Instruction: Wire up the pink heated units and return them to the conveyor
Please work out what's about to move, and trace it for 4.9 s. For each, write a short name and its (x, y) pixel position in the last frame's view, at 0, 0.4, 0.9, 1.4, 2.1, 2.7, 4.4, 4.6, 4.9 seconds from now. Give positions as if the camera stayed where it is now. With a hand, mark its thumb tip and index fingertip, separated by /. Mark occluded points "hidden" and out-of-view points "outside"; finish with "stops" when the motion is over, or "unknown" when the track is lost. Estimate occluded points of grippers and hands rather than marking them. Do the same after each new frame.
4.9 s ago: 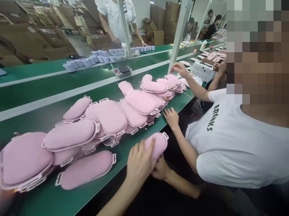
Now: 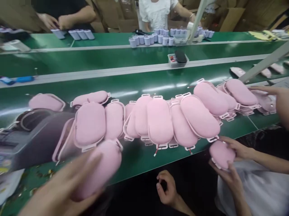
pink oval heated unit: (98, 169) (105, 166) (98, 172) (89, 178) (99, 170) (97, 170) hidden (99, 169) (93, 171)
left hand: (100, 175)/(100, 138) (101, 180)/(106, 156) (92, 185)/(99, 159) (84, 188)/(97, 161) (83, 181)/(102, 158) (82, 178)/(95, 156) unknown
right hand: (156, 185)/(155, 177) (123, 164)/(123, 151) (121, 157)/(119, 155) (115, 159)/(111, 159) (118, 156)/(113, 160) (113, 158)/(112, 162) unknown

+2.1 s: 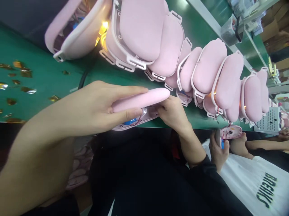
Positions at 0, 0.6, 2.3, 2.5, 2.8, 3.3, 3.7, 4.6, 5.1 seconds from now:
pink oval heated unit: (139, 107) (138, 105) hidden (140, 105) (133, 103) (135, 103) (137, 106) stops
left hand: (144, 108)/(148, 93) (139, 104)/(142, 87) unknown

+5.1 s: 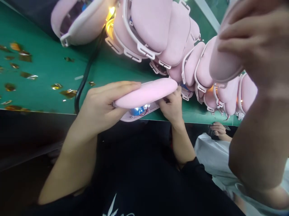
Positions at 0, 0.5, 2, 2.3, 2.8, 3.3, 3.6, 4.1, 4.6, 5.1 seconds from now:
left hand: (127, 99)/(142, 86) (128, 97)/(141, 85) (121, 95)/(140, 85) (122, 95)/(141, 87) (124, 94)/(142, 87) (125, 94)/(142, 87) (125, 95)/(141, 88) (127, 94)/(139, 86) (125, 95)/(139, 86) (123, 94)/(138, 86)
right hand: (156, 94)/(157, 98) (160, 94)/(154, 91) (159, 91)/(154, 88) (156, 91)/(155, 85) (159, 92)/(156, 88) (158, 94)/(155, 92) stops

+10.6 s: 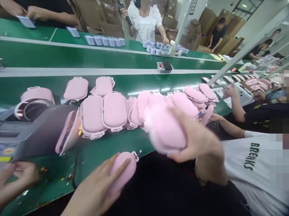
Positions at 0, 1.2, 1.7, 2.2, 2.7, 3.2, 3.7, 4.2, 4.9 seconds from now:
pink oval heated unit: (120, 172) (140, 144) stops
left hand: (110, 179)/(124, 159) (124, 144)/(132, 139) (124, 143)/(134, 137) (123, 143)/(133, 137) (122, 143)/(130, 137) (123, 143)/(131, 137) (122, 143)/(128, 138) (122, 145)/(130, 140) (121, 145)/(129, 141)
right hand: (162, 148)/(161, 107) (146, 148)/(147, 143) (148, 149)/(145, 147) (155, 134)/(157, 134) (150, 141)/(150, 141) (149, 139)/(146, 139) (151, 137)/(146, 138) (150, 139)/(149, 139) (149, 137)/(147, 138)

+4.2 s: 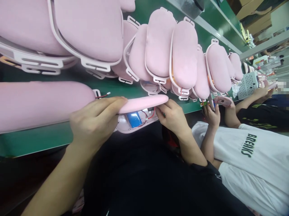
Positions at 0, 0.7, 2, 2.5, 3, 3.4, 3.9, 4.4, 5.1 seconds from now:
left hand: (110, 105)/(128, 101) (110, 106)/(125, 102) (113, 106)/(127, 101) (113, 104)/(123, 97) (114, 101)/(125, 94) (118, 102)/(126, 95) (119, 103)/(128, 96) (119, 105)/(130, 98) (117, 106)/(129, 99)
right hand: (156, 108)/(153, 108) (154, 105)/(151, 105) (160, 103)/(153, 107) (158, 105)/(147, 106) (148, 107)/(145, 107) (158, 107)/(154, 109) (154, 110)/(153, 112) (154, 112)/(154, 113) (154, 113)/(155, 115)

